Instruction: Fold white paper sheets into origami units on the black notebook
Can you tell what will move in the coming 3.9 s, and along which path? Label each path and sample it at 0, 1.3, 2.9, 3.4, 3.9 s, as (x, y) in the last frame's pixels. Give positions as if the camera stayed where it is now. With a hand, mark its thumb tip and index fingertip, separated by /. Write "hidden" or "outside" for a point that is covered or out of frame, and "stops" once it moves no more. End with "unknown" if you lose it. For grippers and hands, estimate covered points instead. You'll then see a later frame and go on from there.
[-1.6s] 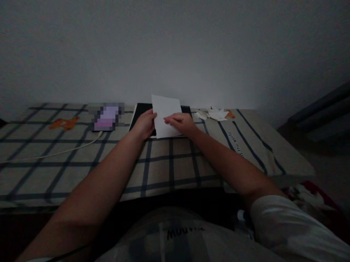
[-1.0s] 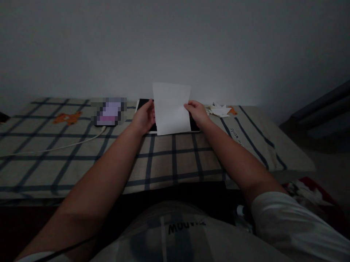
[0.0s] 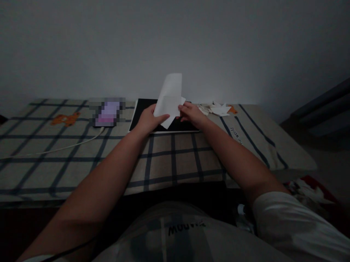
white paper sheet: (170, 101) (167, 117) (165, 126) (170, 129) (169, 129)
left hand: (170, 117)/(165, 108) (165, 109)/(161, 114) (162, 106)/(160, 110) (161, 108)/(161, 109) (162, 109)/(158, 112)
right hand: (173, 104)/(176, 107) (173, 113)/(177, 113) (174, 120)/(180, 123) (176, 121)/(180, 122) (172, 118)/(176, 121)

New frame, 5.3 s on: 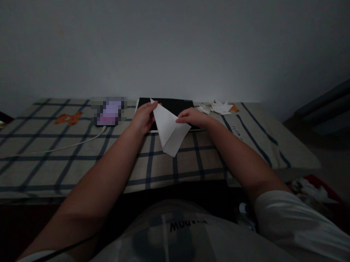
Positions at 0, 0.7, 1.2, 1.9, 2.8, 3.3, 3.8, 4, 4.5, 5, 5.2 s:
white paper sheet: (170, 129) (171, 128) (171, 128) (171, 122) (168, 122) (168, 116) (165, 113) (166, 111) stops
left hand: (160, 101)/(158, 105) (156, 100)/(154, 103) (155, 99)/(153, 102) (164, 108)/(159, 111) (164, 123)/(171, 118) (162, 119)/(170, 120) (165, 118)/(167, 117) (164, 117)/(165, 117) (161, 120)/(166, 115) (159, 120)/(165, 115) (159, 118)/(164, 114)
right hand: (174, 122)/(177, 124) (175, 121)/(178, 122) (175, 120)/(177, 122) (176, 113)/(177, 116) (177, 122)/(179, 124) (179, 118)/(173, 116) (179, 121)/(169, 119) (179, 121)/(170, 117) (179, 120)/(169, 118) stops

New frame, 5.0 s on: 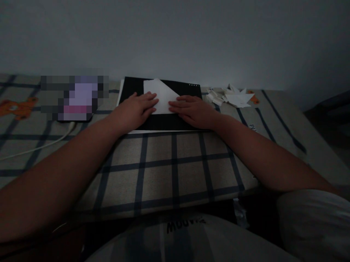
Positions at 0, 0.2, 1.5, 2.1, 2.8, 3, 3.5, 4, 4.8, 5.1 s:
left hand: (154, 111)/(161, 104) (153, 109)/(160, 102) (153, 110)/(160, 104) (159, 116)/(165, 114) (154, 116)/(158, 116) (153, 115)/(158, 116) (153, 114)/(159, 115) (155, 113)/(158, 115) (155, 113)/(161, 113) (155, 113)/(161, 113)
right hand: (179, 114)/(166, 110) (179, 115)/(165, 110) (179, 115)/(165, 110) (183, 103)/(175, 102) (182, 108)/(177, 107) (182, 107)/(177, 107) (182, 108)/(177, 108) (186, 109)/(179, 109) (194, 111)/(185, 112) (190, 111)/(185, 115)

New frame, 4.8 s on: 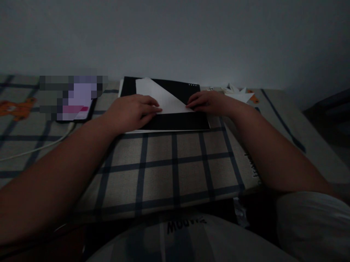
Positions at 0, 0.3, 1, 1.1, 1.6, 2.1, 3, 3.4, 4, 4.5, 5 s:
left hand: (154, 113)/(160, 113) (155, 113)/(161, 113) (154, 114)/(160, 113) (154, 114)/(160, 113) (154, 113)/(160, 113) (154, 110)/(160, 112) (156, 111)/(159, 113) (156, 110)/(158, 112) (159, 110)/(161, 110) (162, 110)/(165, 110) (163, 107)/(164, 111)

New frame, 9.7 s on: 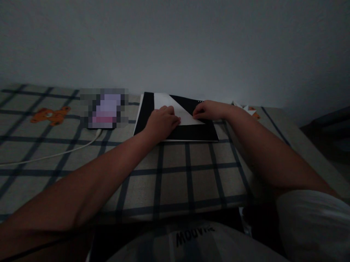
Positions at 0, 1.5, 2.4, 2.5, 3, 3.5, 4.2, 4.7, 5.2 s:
right hand: (195, 118)/(192, 121) (188, 111)/(185, 115) (180, 108)/(179, 111) (178, 106)/(176, 109) (184, 109)/(182, 113) (178, 104)/(177, 108) (178, 106)/(178, 110) (170, 101)/(170, 104) (174, 100)/(173, 104)

